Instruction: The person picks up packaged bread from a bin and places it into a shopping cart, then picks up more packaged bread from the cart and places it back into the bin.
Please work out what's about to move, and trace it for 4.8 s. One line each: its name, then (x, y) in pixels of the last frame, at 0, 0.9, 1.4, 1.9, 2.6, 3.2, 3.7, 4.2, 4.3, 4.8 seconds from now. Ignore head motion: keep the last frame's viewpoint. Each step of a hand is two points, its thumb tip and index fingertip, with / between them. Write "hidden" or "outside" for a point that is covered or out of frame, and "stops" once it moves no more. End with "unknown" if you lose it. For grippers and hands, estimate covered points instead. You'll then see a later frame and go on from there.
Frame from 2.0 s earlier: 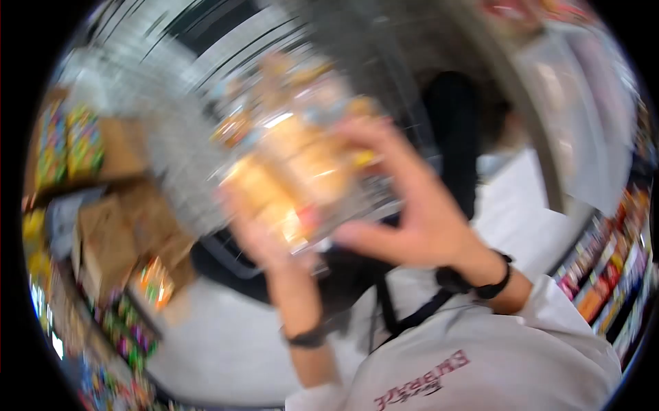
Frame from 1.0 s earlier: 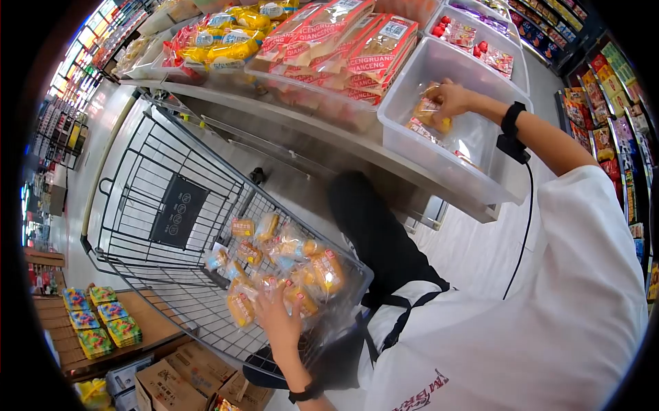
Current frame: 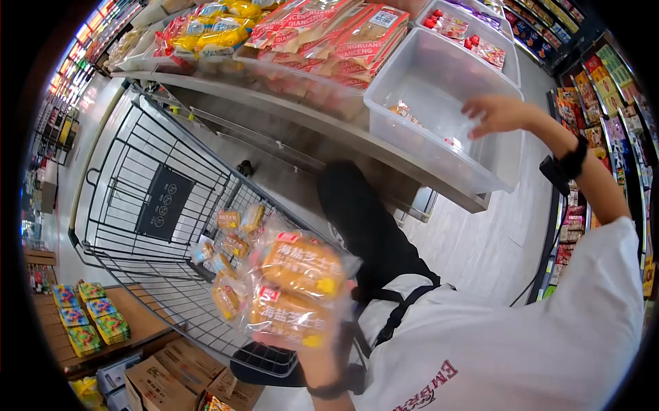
wrapped bread roll with red logo: (302, 265) (264, 287) (262, 287) (265, 316) (255, 312) (246, 312) (239, 311) (246, 316) (253, 318) (281, 307)
wrapped bread roll with red logo: (290, 316) (264, 332) (262, 322) (267, 348) (267, 334) (258, 329) (259, 331) (257, 344) (260, 348) (277, 327)
pair of wrapped bread rolls: (410, 116) (444, 99) (469, 87) (281, 296) (273, 317) (270, 306) (264, 299) (256, 292) hidden hidden
left hand: (324, 300)/(299, 243) (230, 347)/(240, 285) (235, 335)/(247, 280) (240, 364)/(244, 319) (270, 329)/(244, 308) (249, 328)/(251, 304) (245, 326)/(236, 308) (233, 353)/(230, 319) (238, 361)/(235, 312) (257, 338)/(252, 306)
right hand: (472, 132)/(466, 110) (412, 123)/(399, 119) (506, 77)/(477, 68) (305, 258)/(272, 263) (292, 326)/(264, 283) (287, 328)/(256, 277) (279, 320)/(255, 267) (271, 293)/(264, 243) (269, 316)/(254, 274) (292, 310)/(268, 280)

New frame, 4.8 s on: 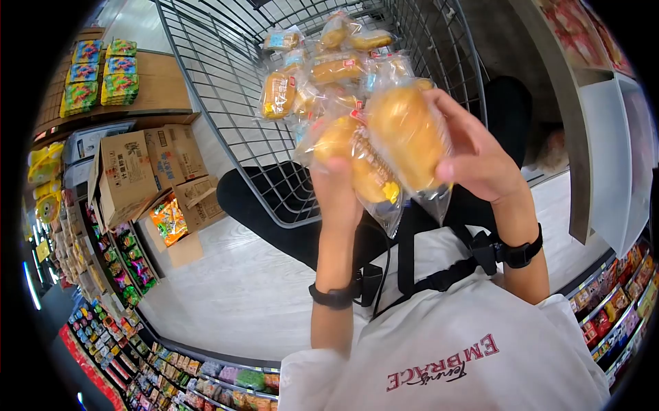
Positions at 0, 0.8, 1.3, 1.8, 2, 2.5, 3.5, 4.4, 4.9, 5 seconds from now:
wrapped bread roll with red logo: (408, 136) (394, 129) (393, 131) (315, 137) (320, 136) (338, 132) (392, 125) (345, 137) (333, 155) (335, 154)
wrapped bread roll with red logo: (355, 159) (356, 160) (350, 163) (285, 168) (287, 164) (310, 153) (362, 136) (299, 165) (299, 178) (301, 176)
bunch of wrapped bread rolls: hidden (429, 91) (429, 91) (414, 109) (414, 115) (408, 126) (405, 99) (436, 58) hidden hidden
left hand: (322, 152)/(335, 110) (283, 147)/(334, 102) (286, 137)/(337, 98) (229, 164)/(277, 121) (229, 159)/(273, 123) (262, 133)/(311, 109) (339, 100)/(369, 100) (261, 145)/(313, 96) (269, 162)/(301, 133) (270, 160)/(304, 130)
right hand: (444, 152)/(410, 91) (394, 216)/(403, 102) (389, 224)/(407, 105) (409, 125)/(416, 95) (403, 115)/(417, 82) (400, 122)/(427, 92) (390, 116)/(386, 97) (451, 68)/(446, 39) unknown

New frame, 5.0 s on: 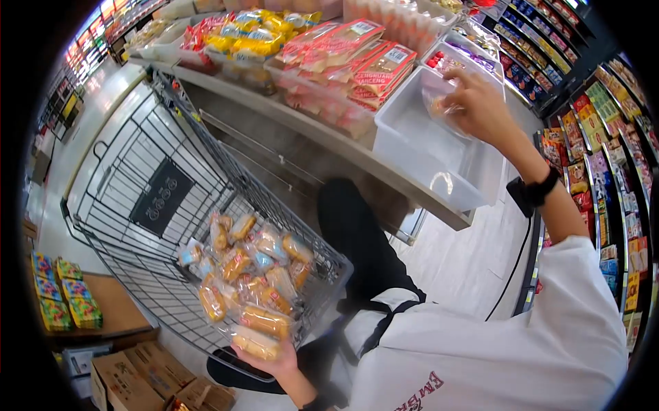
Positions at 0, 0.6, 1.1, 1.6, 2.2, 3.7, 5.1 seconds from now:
wrapped bread roll with red logo: (265, 321) (266, 317) (268, 316) (268, 316) (282, 292) (410, 133) (415, 132)
wrapped bread roll with red logo: (255, 343) (253, 342) (257, 340) (257, 341) (271, 329) (335, 249) (458, 146)
bunch of wrapped bread rolls: (445, 106) (436, 140) (423, 133) (417, 132) (426, 119) stops
left hand: (232, 343)/(240, 316) (240, 336)/(239, 318) (240, 334)/(241, 317) (241, 335)/(240, 319) (229, 327)/(245, 289) (313, 236)/(326, 218) (270, 305)/(244, 289)
right hand: (452, 104)/(446, 95) (449, 147)/(438, 140) (429, 155)/(410, 136) (417, 140)/(404, 110) (416, 130)/(404, 115) (416, 152)/(406, 142) (475, 147)/(466, 137)

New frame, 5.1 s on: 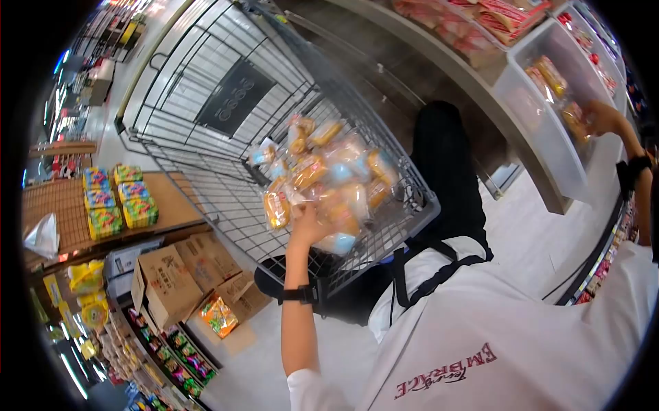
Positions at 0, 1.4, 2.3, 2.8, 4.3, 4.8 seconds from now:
wrapped bread roll with red logo: (321, 203) (429, 170) (588, 133) (570, 136) (576, 134) (576, 134)
wrapped bread roll with blue back label: (340, 218) (410, 239) (566, 253) (540, 240) (550, 138) (564, 189)
left hand: (338, 223)/(314, 199) (384, 177)/(378, 150) (548, 202)/(542, 182) (514, 181)/(510, 171) (499, 157)/(491, 133) (524, 185)/(522, 149)
right hand: (591, 134)/(586, 117) (481, 229)/(468, 166) (593, 141)/(596, 121) (577, 161)/(564, 139) (513, 168)/(569, 90) (561, 225)/(568, 168)

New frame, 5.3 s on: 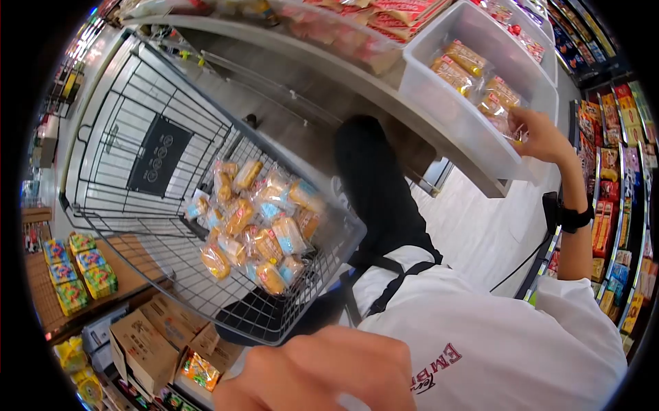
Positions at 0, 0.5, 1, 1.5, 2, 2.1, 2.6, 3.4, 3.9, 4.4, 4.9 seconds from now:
wrapped bread roll with blue back label: (505, 123) (498, 110) stops
wrapped bread roll with red logo: hidden hidden hidden hidden hidden hidden (253, 228) (291, 234) (363, 257) (485, 46) (480, 36)
wrapped bread roll with red logo: hidden hidden hidden (262, 252) (252, 259) (262, 263) (261, 261) (281, 257) (290, 237) (301, 211) (310, 194)
wrapped bread roll with blue back label: hidden hidden hidden hidden (276, 274) (280, 277) (282, 278) (296, 278) (319, 277) (303, 277) (302, 262)
left hand: outside outside (265, 260)/(247, 231) (271, 269)/(249, 231) (258, 262)/(241, 241) (248, 253)/(235, 239) (266, 253)/(254, 240) (269, 238)/(259, 210) (311, 215)/(305, 189) (267, 224)/(256, 200) (259, 204)/(266, 180)
right hand: (512, 142)/(514, 123) (500, 142)/(494, 117) (298, 228)/(277, 199) (282, 234)/(273, 227) (266, 256)/(247, 234) (261, 255)/(257, 240) (275, 234)/(257, 220) (352, 256)/(296, 265) (396, 279)/(347, 212) (481, 33)/(494, 37) (475, 45)/(467, 16)

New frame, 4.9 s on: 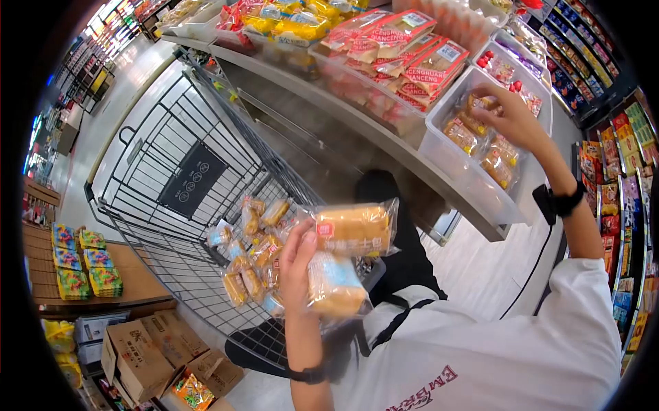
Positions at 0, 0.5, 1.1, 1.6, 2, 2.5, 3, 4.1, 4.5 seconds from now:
wrapped bread roll with red logo: (352, 228) (459, 125) (470, 116) (487, 124) hidden hidden hidden hidden hidden
wrapped bread roll with blue back label: (335, 287) (370, 278) (372, 238) (419, 235) (473, 130) (461, 132) stops
wrapped bread roll with red logo: hidden hidden hidden (279, 281) (252, 263) (245, 272) (266, 233) (493, 165) (476, 164)
wrapped bread roll with red logo: (235, 289) (235, 289) (235, 289) (235, 289) (235, 289) (235, 289) (235, 289) (240, 272) (267, 245)
left hand: (310, 231)/(314, 215) (351, 217)/(366, 201) (340, 224)/(355, 218) (392, 216)/(381, 207) (262, 264)/(242, 249) (258, 277)/(243, 255) (285, 239)/(255, 226) (270, 280)/(254, 262) (270, 259)/(256, 237)
right hand: (480, 112)/(475, 87) (478, 143)/(472, 103) (485, 130)/(482, 101) (450, 237)/(429, 198) (487, 152)/(495, 130) (499, 159)/(489, 124) (367, 261)/(359, 217) (483, 144)/(479, 133) (366, 241)/(353, 205)

